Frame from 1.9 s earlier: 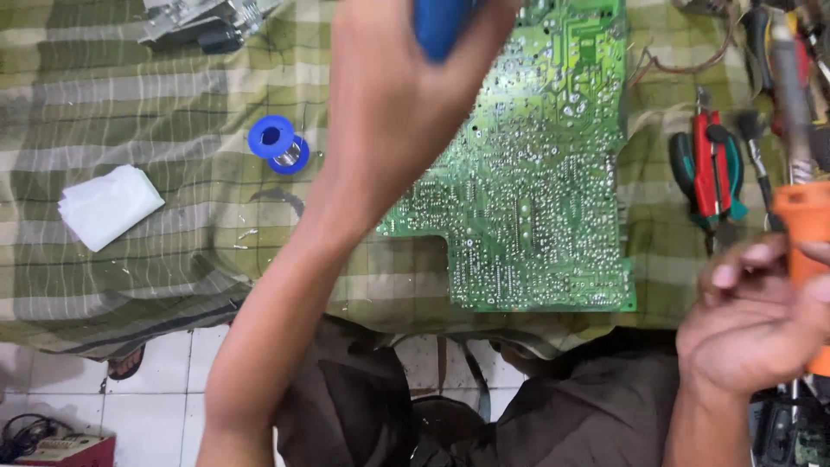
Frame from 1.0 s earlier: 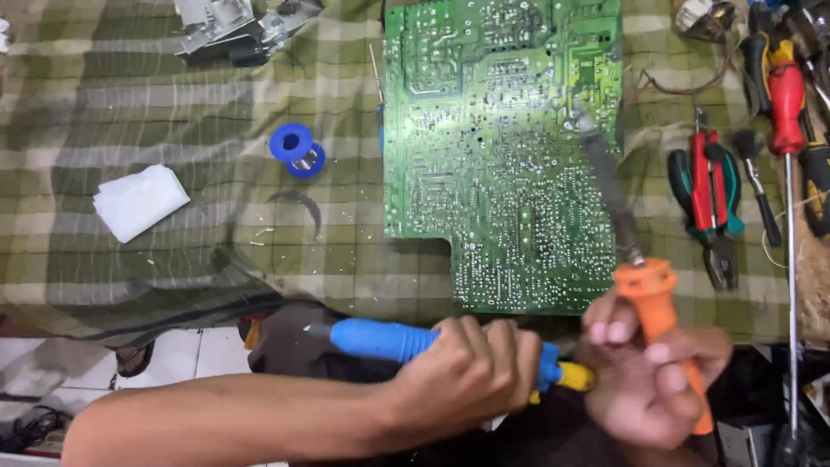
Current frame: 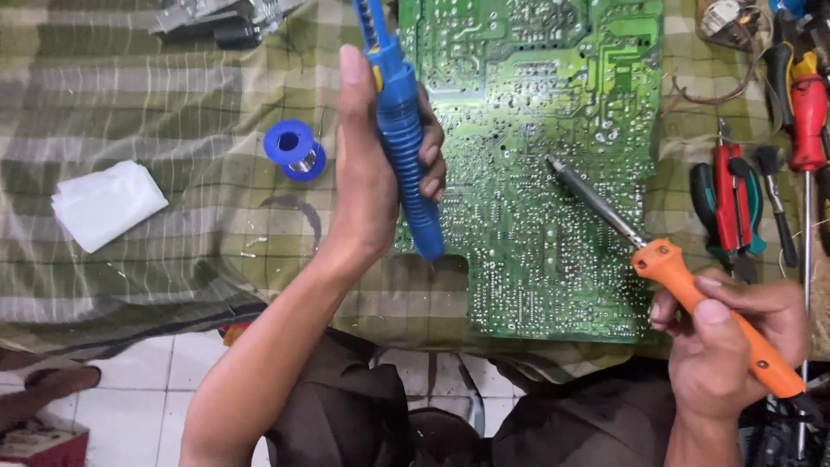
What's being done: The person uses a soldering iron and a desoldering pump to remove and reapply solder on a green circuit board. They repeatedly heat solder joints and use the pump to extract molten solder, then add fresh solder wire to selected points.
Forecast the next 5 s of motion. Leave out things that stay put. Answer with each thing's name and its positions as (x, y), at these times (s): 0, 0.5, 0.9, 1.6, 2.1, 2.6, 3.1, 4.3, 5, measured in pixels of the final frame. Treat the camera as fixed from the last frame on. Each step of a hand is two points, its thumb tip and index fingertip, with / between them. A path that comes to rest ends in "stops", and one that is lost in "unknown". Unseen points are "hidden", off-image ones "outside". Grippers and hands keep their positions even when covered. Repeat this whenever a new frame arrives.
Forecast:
orange-handled soldering iron: (661, 262) (669, 255) (680, 242) (682, 239) (677, 243) (678, 244) outside outside (666, 261)
blue desoldering pump: (397, 110) (390, 116) (398, 121) (427, 70) (480, 51) (483, 65) (517, 48) (607, 278) (352, 118)
left hand: (351, 66)/(425, 125) (342, 74)/(420, 121) (351, 81)/(429, 128) (354, 31)/(451, 47) outside/(486, 37) (408, 5)/(480, 32) (576, 134)/(528, 105) (536, 278)/(546, 268) (313, 119)/(388, 161)
right hand: (704, 306)/(716, 296) (724, 295)/(733, 286) (741, 275)/(742, 272) (741, 269)/(750, 275) (737, 270)/(746, 281) (736, 278)/(743, 281) outside outside (705, 286)/(709, 284)

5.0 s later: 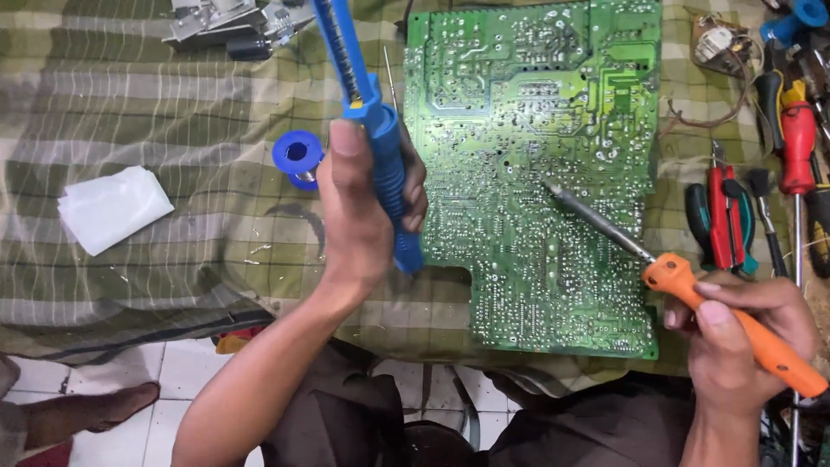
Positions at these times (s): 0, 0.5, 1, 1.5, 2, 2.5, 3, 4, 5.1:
orange-handled soldering iron: (669, 275) (670, 272) (652, 282) (646, 286) (640, 290) (651, 282) (658, 282) (657, 286) outside
blue desoldering pump: (377, 130) (382, 136) (386, 138) (389, 142) (391, 140) (380, 147) (529, 73) (535, 76) (543, 419)
left hand: (345, 130)/(407, 171) (348, 141)/(413, 170) (353, 142)/(416, 167) (357, 146)/(419, 175) (360, 150)/(419, 177) (330, 150)/(413, 171) outside/(520, 23) outside/(525, 23) (537, 386)/(524, 395)
right hand: (708, 301)/(712, 298) (708, 303)/(716, 297) (681, 310)/(690, 306) (671, 319)/(687, 314) (661, 322)/(669, 315) (683, 314)/(695, 314) (693, 312)/(704, 319) (692, 321)/(701, 315) outside

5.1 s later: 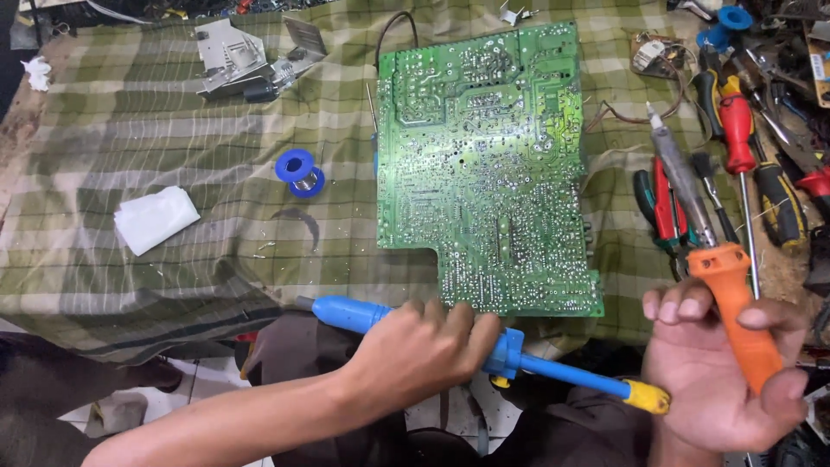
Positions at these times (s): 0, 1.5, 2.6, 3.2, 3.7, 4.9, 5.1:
orange-handled soldering iron: (718, 265) (575, 240) (563, 244) (568, 243) (567, 244) outside outside
blue desoldering pump: (482, 348) (358, 153) (394, 103) (470, 83) (474, 90) (317, 111) (309, 113)
left hand: (478, 322)/(465, 328) (318, 133)/(350, 166) (317, 61)/(377, 69) (405, 24)/(437, 40) (425, 28)/(448, 55) (361, 103)/(341, 118) (352, 116)/(324, 121)
right hand: (799, 376)/(750, 320) (603, 268)/(621, 264) (587, 273)/(597, 275) (591, 274)/(602, 277) (591, 275)/(600, 279) outside outside

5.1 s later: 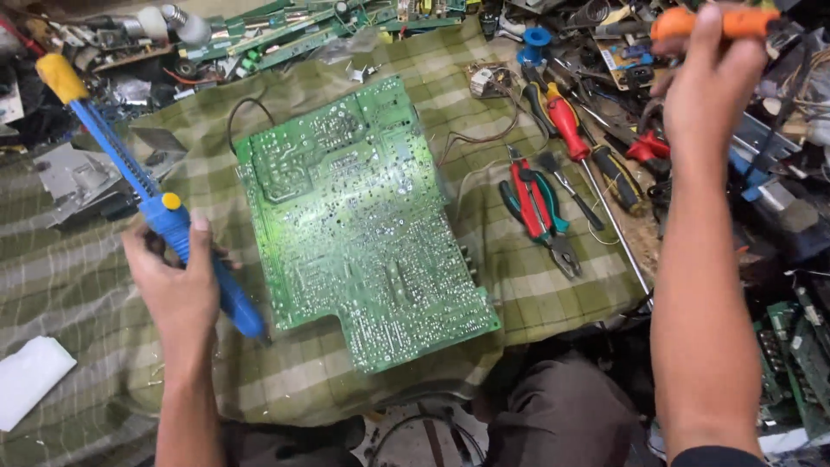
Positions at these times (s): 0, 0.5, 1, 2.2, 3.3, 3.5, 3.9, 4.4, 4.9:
orange-handled soldering iron: (687, 23) (603, 14) hidden hidden hidden hidden hidden hidden hidden
blue desoldering pump: (169, 218) (218, 231) (237, 234) (233, 256) stops
large green circuit board: (359, 223) (359, 223) (359, 223) (538, 135) (436, 162) (429, 169) (427, 166) (437, 162) (434, 172)
left hand: (199, 217)/(171, 229) (226, 233)/(194, 229) (230, 252)/(214, 246) (422, 190)/(428, 176) (420, 187)/(410, 200) (413, 191)/(409, 201) (420, 200)/(421, 204) (411, 199)/(419, 197) (206, 147)/(208, 164)
right hand: (712, 13)/(695, 22) (621, 4)/(607, 18) (377, 359)/(335, 318) (595, 242)/(614, 248) (496, 314)/(504, 294) (495, 315)/(505, 298) (485, 318)/(494, 300) (492, 310)/(501, 296) (487, 321)/(492, 305)

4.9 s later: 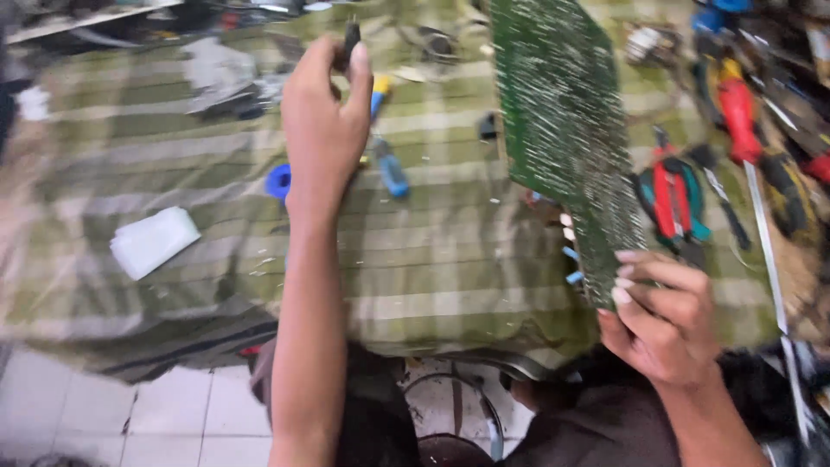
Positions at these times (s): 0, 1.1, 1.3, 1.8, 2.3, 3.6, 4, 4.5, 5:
large green circuit board: (567, 136) (462, 184) (461, 179) (469, 191) (474, 190) (479, 179) (480, 133) (478, 159) (482, 175)
left hand: (362, 56)/(356, 75) (357, 126)/(330, 101) (389, 166)/(365, 134) (351, 172)/(353, 151) (353, 185)/(356, 163) (346, 157)/(351, 146) (363, 116)/(359, 111) (355, 135)/(358, 131) (353, 154)/(365, 144)
right hand: (600, 310)/(613, 295) (474, 340)/(478, 323) (481, 342)/(481, 321) outside outside/(463, 444) (409, 433)/(423, 433) (419, 398)/(442, 396) (440, 380)/(439, 386) (527, 408)/(539, 390)

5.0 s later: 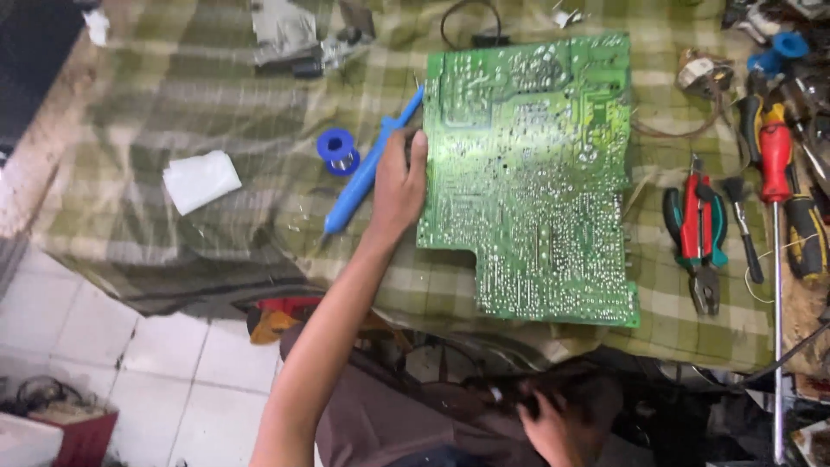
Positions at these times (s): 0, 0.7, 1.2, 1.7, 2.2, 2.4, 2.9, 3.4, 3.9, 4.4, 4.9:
large green circuit board: (529, 175) (528, 178) (533, 180) (597, 131) (777, 133) (784, 145) (798, 165) (800, 162) (788, 168) (785, 183) (767, 199)
left hand: (421, 134)/(426, 127) (420, 148)/(427, 128) (417, 154)/(435, 118) (475, 97)/(494, 55) (503, 106)/(500, 91) (506, 109)/(502, 95) (500, 115)/(499, 103) (500, 120)/(500, 108) (508, 131)/(509, 117) (628, 310)/(651, 278) (500, 441)/(557, 366)
right hand: (518, 403)/(531, 388) (536, 411)/(543, 397) (535, 442)/(531, 413) (615, 281)/(620, 273) (790, 264)/(800, 297) (799, 267)/(803, 305) (823, 257)/outside (816, 253)/outside (787, 270)/(822, 279) (788, 274)/(825, 280) (781, 275)/outside

